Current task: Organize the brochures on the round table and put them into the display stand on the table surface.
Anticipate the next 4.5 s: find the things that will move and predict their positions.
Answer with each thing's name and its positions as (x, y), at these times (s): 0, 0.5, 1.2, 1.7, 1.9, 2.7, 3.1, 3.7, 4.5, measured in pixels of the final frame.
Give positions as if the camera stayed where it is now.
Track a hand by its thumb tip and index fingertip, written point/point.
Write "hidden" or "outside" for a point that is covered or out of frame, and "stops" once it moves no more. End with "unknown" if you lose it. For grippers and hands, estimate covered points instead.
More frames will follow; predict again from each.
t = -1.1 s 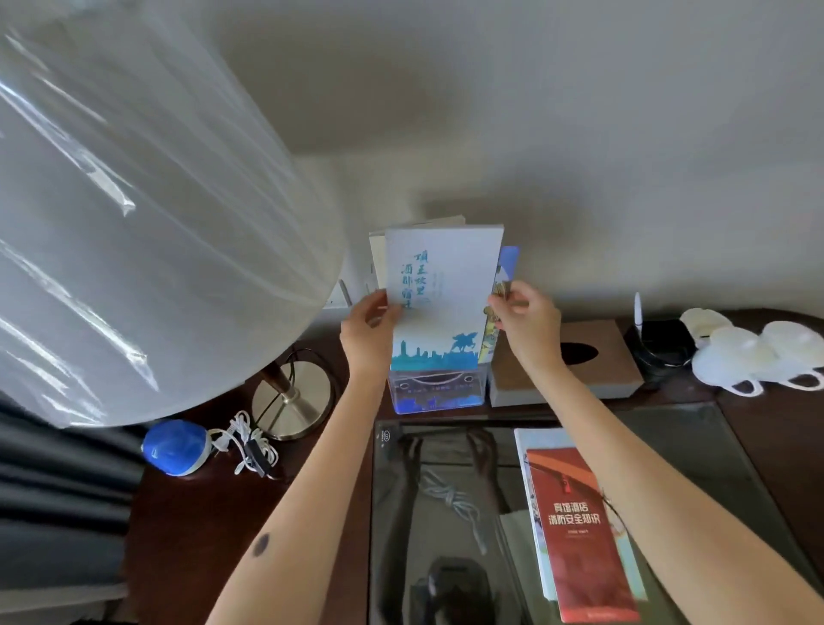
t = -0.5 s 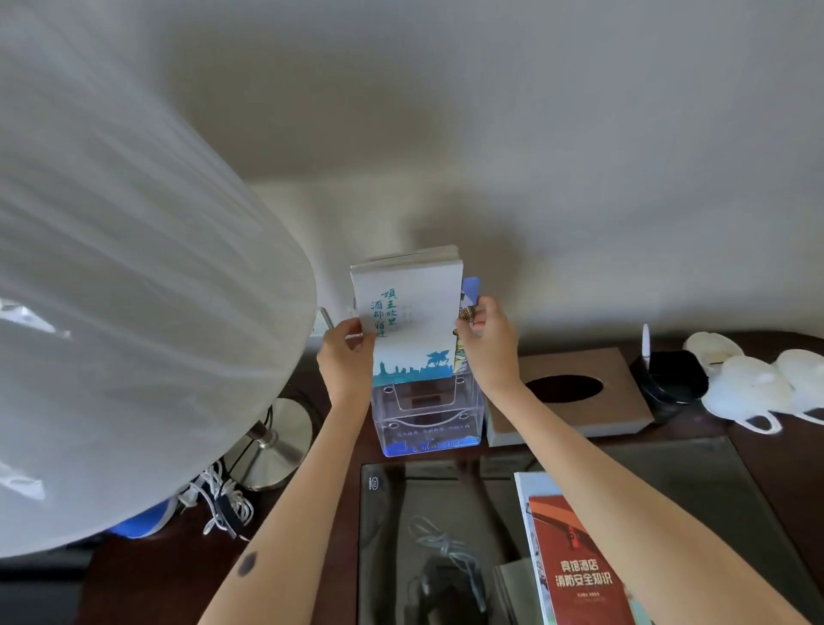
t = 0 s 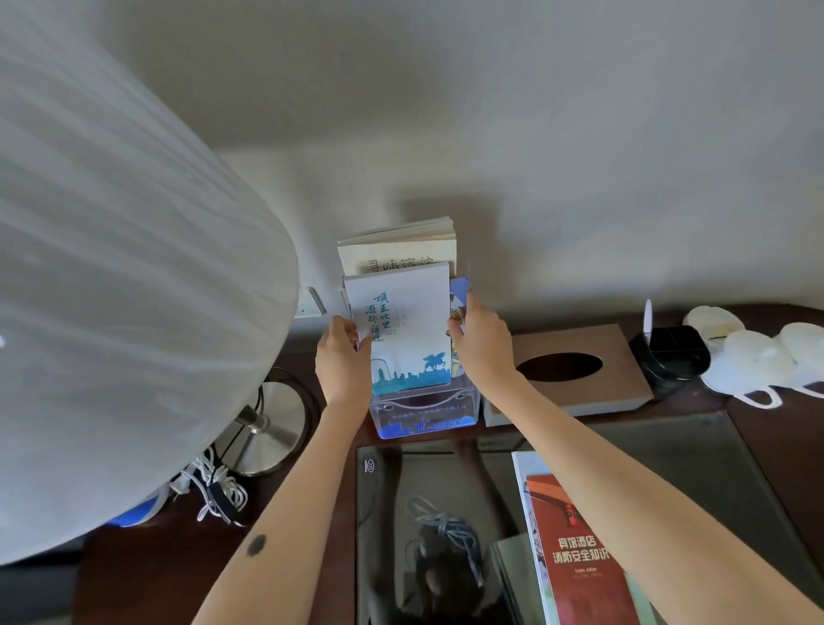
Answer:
white and teal booklet: (403, 329) (406, 295) stops
brochure stack with red leaflet: (575, 545) (575, 545) (564, 548) (536, 575) (523, 573) (414, 319) (400, 329) (392, 314) (405, 356)
left hand: (367, 337)/(355, 332) (376, 392)/(365, 369) (561, 590)/(538, 540) (521, 571)/(499, 554) (511, 577)/(496, 561) (388, 347)/(372, 335) (376, 350)/(364, 341) (367, 329)/(352, 320) (380, 372)/(367, 365)
right hand: (451, 312)/(467, 287) (560, 341)/(559, 323) (606, 568)/(639, 546) (582, 580)/(589, 584) (561, 577)/(576, 562) (451, 335)/(482, 342) (434, 338)/(449, 324) (432, 322)/(448, 314) (436, 364)/(448, 357)

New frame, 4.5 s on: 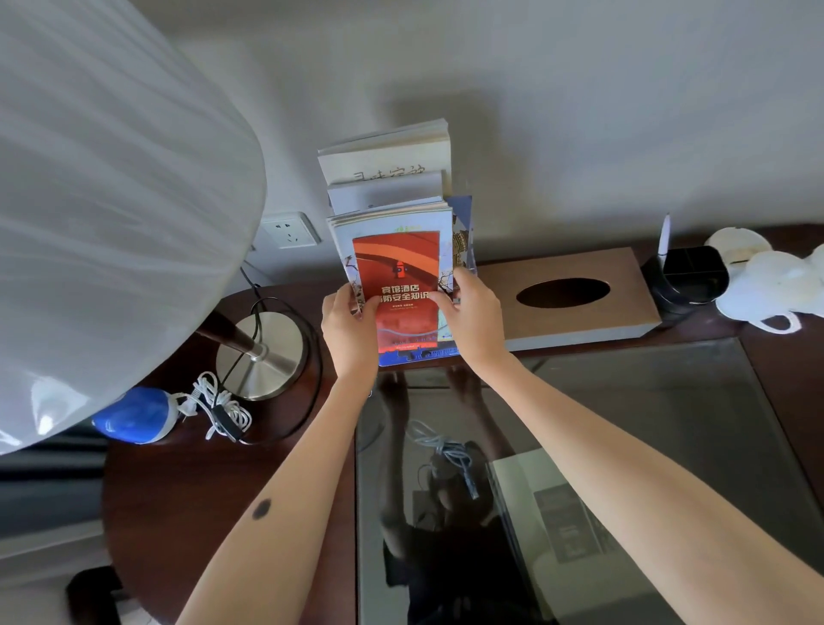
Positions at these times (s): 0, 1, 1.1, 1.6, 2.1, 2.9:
brochure stack with red leaflet: (400, 283) (405, 297) (405, 297) (407, 294) (408, 296) (418, 296)
left hand: (373, 298)/(360, 291) (374, 314)/(368, 295) (373, 312)/(371, 297) (353, 290)/(340, 273) (359, 278)/(359, 252) (390, 258)/(378, 223)
right hand: (431, 289)/(444, 282) (441, 294)/(451, 296) (441, 292)/(451, 297) (456, 264)/(460, 253) (444, 254)/(447, 229) (433, 252)/(444, 211)

